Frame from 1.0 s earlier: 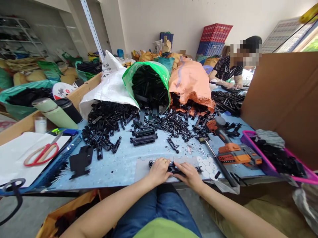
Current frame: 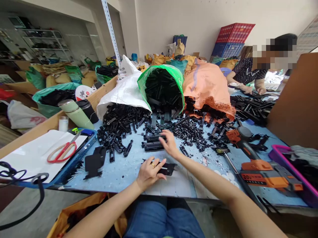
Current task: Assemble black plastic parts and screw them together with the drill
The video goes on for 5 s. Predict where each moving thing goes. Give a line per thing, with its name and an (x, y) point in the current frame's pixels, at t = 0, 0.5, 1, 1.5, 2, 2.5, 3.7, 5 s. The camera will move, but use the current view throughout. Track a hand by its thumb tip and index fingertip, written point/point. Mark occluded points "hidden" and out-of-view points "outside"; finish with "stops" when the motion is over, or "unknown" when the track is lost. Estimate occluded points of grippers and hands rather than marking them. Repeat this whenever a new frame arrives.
flat black plastic bar: (160, 168) (154, 151) stops
flat black plastic bar: hidden (168, 116) (179, 178) (178, 175) (184, 177) (180, 179) (166, 176) (176, 174)
short black plastic link: (128, 148) (129, 146) (132, 156) (157, 165) (169, 165) (170, 166) hidden (166, 185)
forked black plastic arm: hidden hidden hidden hidden hidden hidden (194, 183) (206, 185)
left hand: (167, 180)/(166, 162) (133, 148)/(131, 147) (127, 159)/(130, 155) (154, 167)/(159, 161) (171, 167)/(173, 158) (171, 170)/(174, 160) (175, 180)/(179, 173) (180, 148)/(179, 147)
right hand: (162, 138)/(162, 135) (166, 119)/(169, 117) (192, 185)/(187, 179) (173, 181)/(170, 169) (181, 163)/(175, 154) (177, 173)/(173, 160) (193, 182)/(192, 177) (202, 150)/(203, 149)

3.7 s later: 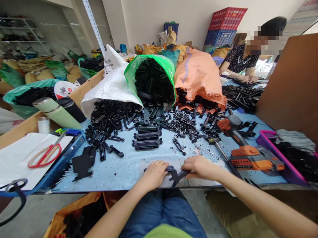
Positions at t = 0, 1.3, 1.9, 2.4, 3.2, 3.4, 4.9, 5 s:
flat black plastic bar: (159, 169) (169, 166) (169, 166) (168, 167) (168, 168) (167, 168) (145, 151) (145, 151)
forked black plastic arm: (183, 175) (195, 175) (195, 175) (195, 175) (196, 175) (196, 174) hidden hidden
left hand: (167, 173)/(171, 165) (171, 141)/(170, 140) (154, 163)/(155, 163) (155, 169)/(160, 163) (182, 180)/(177, 165) (181, 179)/(176, 167) (116, 152)/(124, 147) (116, 152)/(124, 147)
right hand: (184, 172)/(184, 167) (194, 140)/(195, 139) (190, 153)/(189, 151) (183, 165)/(181, 168) (186, 176)/(181, 164) (186, 176)/(180, 166) unknown

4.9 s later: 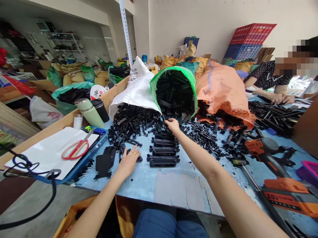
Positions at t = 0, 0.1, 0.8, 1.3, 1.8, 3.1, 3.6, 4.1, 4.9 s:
flat black plastic bar: hidden hidden (190, 187) (193, 183) (198, 190) (232, 221) (279, 203) outside (190, 189)
short black plastic link: (135, 156) (136, 156) (178, 178) (185, 178) (189, 183) (216, 225) hidden hidden hidden
short black plastic link: hidden hidden (135, 144) (135, 144) (135, 144) (135, 144) (135, 144) (135, 143) (177, 175)
left hand: (135, 158)/(142, 154) (135, 158)/(142, 154) (180, 179)/(180, 169) (187, 183)/(189, 170) (190, 179)/(191, 176) (227, 237)/(216, 232) (189, 200)/(187, 187) (134, 146)/(138, 141) (178, 180)/(181, 169)

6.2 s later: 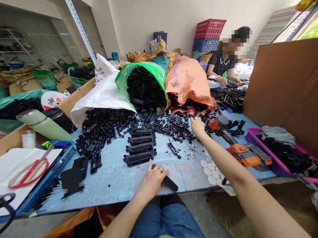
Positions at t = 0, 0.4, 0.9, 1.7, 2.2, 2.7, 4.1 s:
flat black plastic bar: (167, 180) (160, 174) (156, 177) (165, 175) stops
forked black plastic arm: hidden (190, 113) (185, 183) (186, 179) stops
left hand: (159, 177)/(170, 171) (159, 177)/(162, 168) (176, 186)/(171, 172) (179, 163)/(176, 156) (176, 140)/(176, 139) (152, 173)/(151, 171) (153, 175)/(152, 174)
right hand: (189, 124)/(189, 121) (187, 124)/(186, 123) (181, 186)/(183, 182) (184, 182)/(184, 177) (190, 143)/(190, 141) (188, 154)/(186, 153) (179, 173)/(176, 171)

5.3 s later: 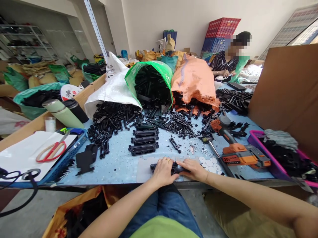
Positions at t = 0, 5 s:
orange cordless drill: (228, 136) (147, 125)
left hand: (179, 175)/(175, 164) (164, 146)/(156, 135)
right hand: (181, 173)/(176, 162) (145, 133)/(146, 132)

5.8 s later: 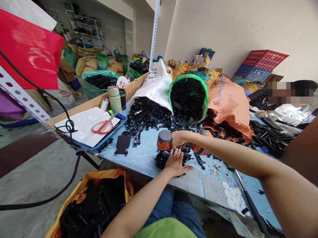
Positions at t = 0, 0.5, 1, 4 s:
orange cordless drill: (178, 141) (178, 151) (209, 135) (266, 171)
left hand: (191, 168)/(183, 152) (192, 167)/(184, 153) (183, 146)/(182, 139) (179, 175)/(178, 162)
right hand: (175, 148)/(174, 147) (175, 160)/(174, 156) (202, 140)/(200, 139) (246, 156)/(258, 160)

